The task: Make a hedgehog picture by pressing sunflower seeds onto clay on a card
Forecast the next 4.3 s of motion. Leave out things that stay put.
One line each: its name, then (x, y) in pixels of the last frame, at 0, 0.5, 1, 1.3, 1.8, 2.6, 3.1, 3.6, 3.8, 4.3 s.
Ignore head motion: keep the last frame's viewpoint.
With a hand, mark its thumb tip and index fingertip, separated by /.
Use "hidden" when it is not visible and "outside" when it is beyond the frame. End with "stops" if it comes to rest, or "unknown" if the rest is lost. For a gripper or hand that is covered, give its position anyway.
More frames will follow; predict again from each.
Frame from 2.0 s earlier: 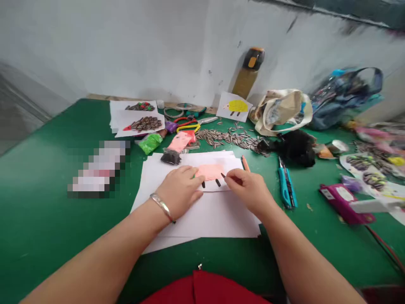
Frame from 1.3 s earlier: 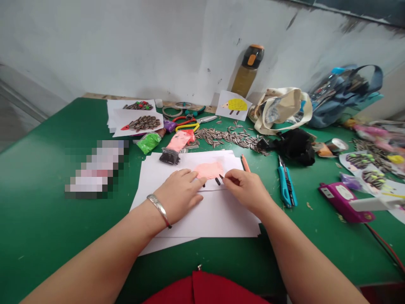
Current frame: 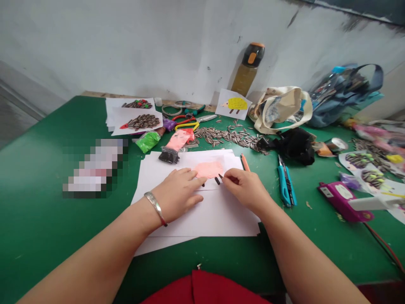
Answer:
dark sunflower seed: (221, 177) (221, 177) (221, 177) (220, 176) (220, 176) (220, 177) (220, 176) (207, 183) stops
left hand: (201, 197)/(205, 187) (201, 197)/(204, 187) (199, 201)/(204, 188) (199, 199)/(204, 186) (199, 198)/(202, 189) (200, 194)/(201, 185) (198, 190)/(202, 182) (196, 197)/(192, 195) stops
right hand: (226, 177)/(227, 187) (225, 178)/(229, 189) (225, 178)/(227, 188) (225, 177)/(228, 187) (227, 178)/(227, 186) (227, 179)/(228, 187) (227, 178)/(227, 185) (213, 185)/(213, 193) (212, 187)/(209, 192) (208, 186)/(207, 193)

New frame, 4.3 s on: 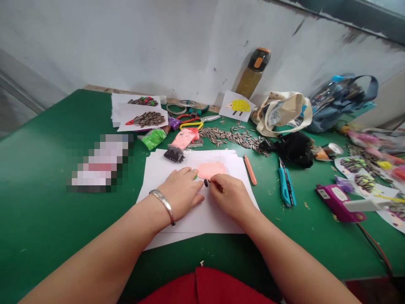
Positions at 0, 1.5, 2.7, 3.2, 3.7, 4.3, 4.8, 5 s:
dark sunflower seed: (209, 181) (225, 184) (224, 185) (224, 185) (224, 184) (212, 185) stops
right hand: (213, 184)/(212, 191) (232, 186)/(229, 190) (231, 187)/(227, 191) (231, 186)/(228, 191) (231, 187)/(228, 191) (218, 188)/(214, 193) stops

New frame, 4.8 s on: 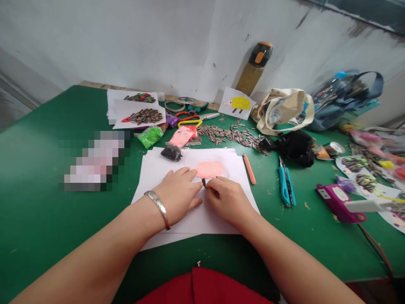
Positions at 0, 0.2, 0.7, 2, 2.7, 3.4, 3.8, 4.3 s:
dark sunflower seed: (206, 187) (206, 185) (207, 185) (206, 186) (208, 185) (227, 172) (231, 166) (231, 167)
left hand: (200, 199)/(197, 194) (200, 199)/(198, 194) (200, 199)/(198, 193) (200, 200)/(198, 193) (200, 199)/(198, 193) (200, 200)/(203, 190) (198, 190)/(202, 177) (189, 174)/(193, 171)
right hand: (213, 190)/(209, 196) (214, 188)/(209, 193) (213, 188)/(208, 192) (213, 188)/(208, 192) (214, 187)/(208, 190) (235, 174)/(231, 178) (238, 169)/(234, 173) (237, 169)/(231, 173)

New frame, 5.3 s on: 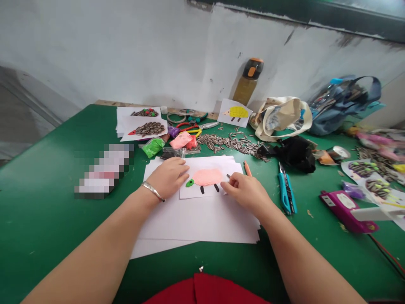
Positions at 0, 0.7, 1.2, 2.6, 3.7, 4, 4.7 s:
white card with pink clay hedgehog: (204, 180) (203, 179) (207, 171) (207, 171) (210, 176) stops
left hand: (190, 173)/(189, 176) (189, 173)/(190, 164) (184, 168)/(185, 152) (195, 167)/(190, 168) (196, 169)/(186, 174) stops
right hand: (225, 184)/(234, 191) (229, 182)/(233, 189) (230, 175)/(233, 182) (231, 171)/(232, 169) (229, 171)/(232, 180) unknown

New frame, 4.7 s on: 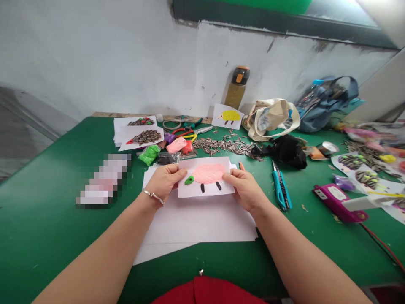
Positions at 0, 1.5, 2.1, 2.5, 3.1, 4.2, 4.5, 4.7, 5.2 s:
left hand: (192, 171)/(180, 178) (192, 171)/(179, 178) (194, 174)/(182, 181) (195, 175)/(184, 181) (196, 172)/(191, 178) (199, 176)/(194, 180) (199, 176)/(192, 182) (200, 178)/(192, 182) (199, 172)/(185, 182)

